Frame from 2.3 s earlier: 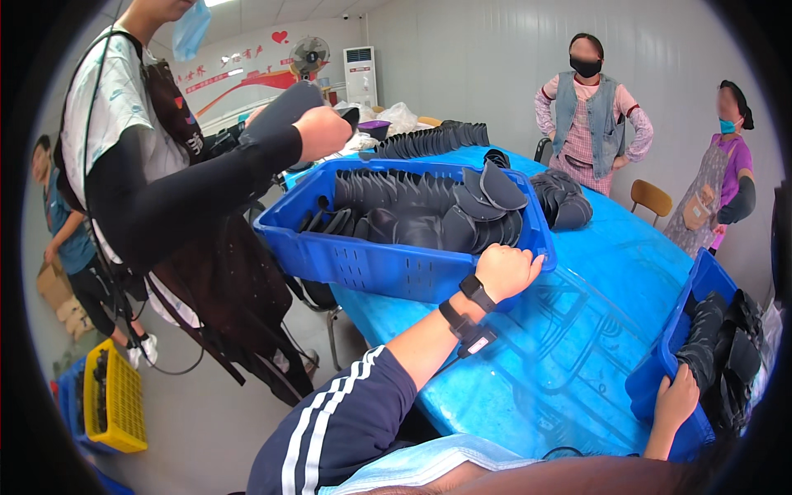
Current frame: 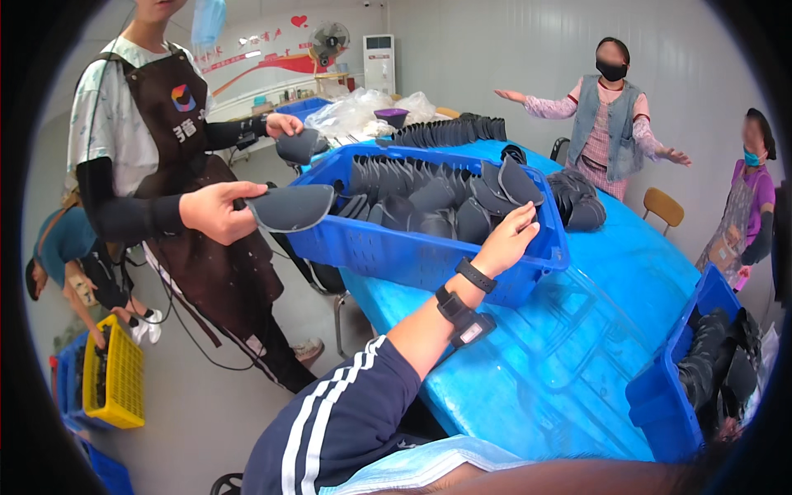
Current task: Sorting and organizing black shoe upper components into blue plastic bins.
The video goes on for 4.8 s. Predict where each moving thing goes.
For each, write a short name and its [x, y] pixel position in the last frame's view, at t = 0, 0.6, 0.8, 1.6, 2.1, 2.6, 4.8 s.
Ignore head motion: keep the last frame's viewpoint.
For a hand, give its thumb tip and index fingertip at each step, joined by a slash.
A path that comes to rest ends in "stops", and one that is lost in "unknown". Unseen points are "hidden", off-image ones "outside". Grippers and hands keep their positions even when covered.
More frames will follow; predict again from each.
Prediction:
left hand: [531, 217]/[530, 199] [602, 356]/[623, 360] [600, 366]/[625, 371] [586, 391]/[596, 380] [570, 388]/[586, 349] [573, 390]/[588, 350] [564, 345]/[561, 338]

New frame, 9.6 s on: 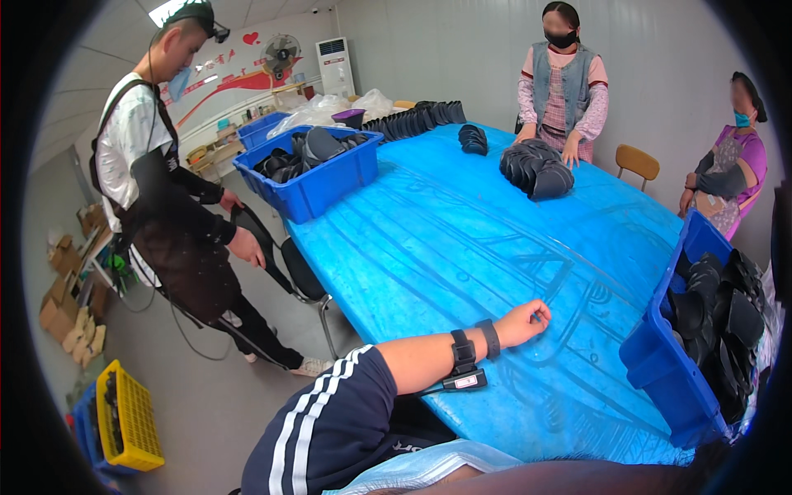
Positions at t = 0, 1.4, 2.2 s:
right hand: outside outside [667, 386]/[685, 352]

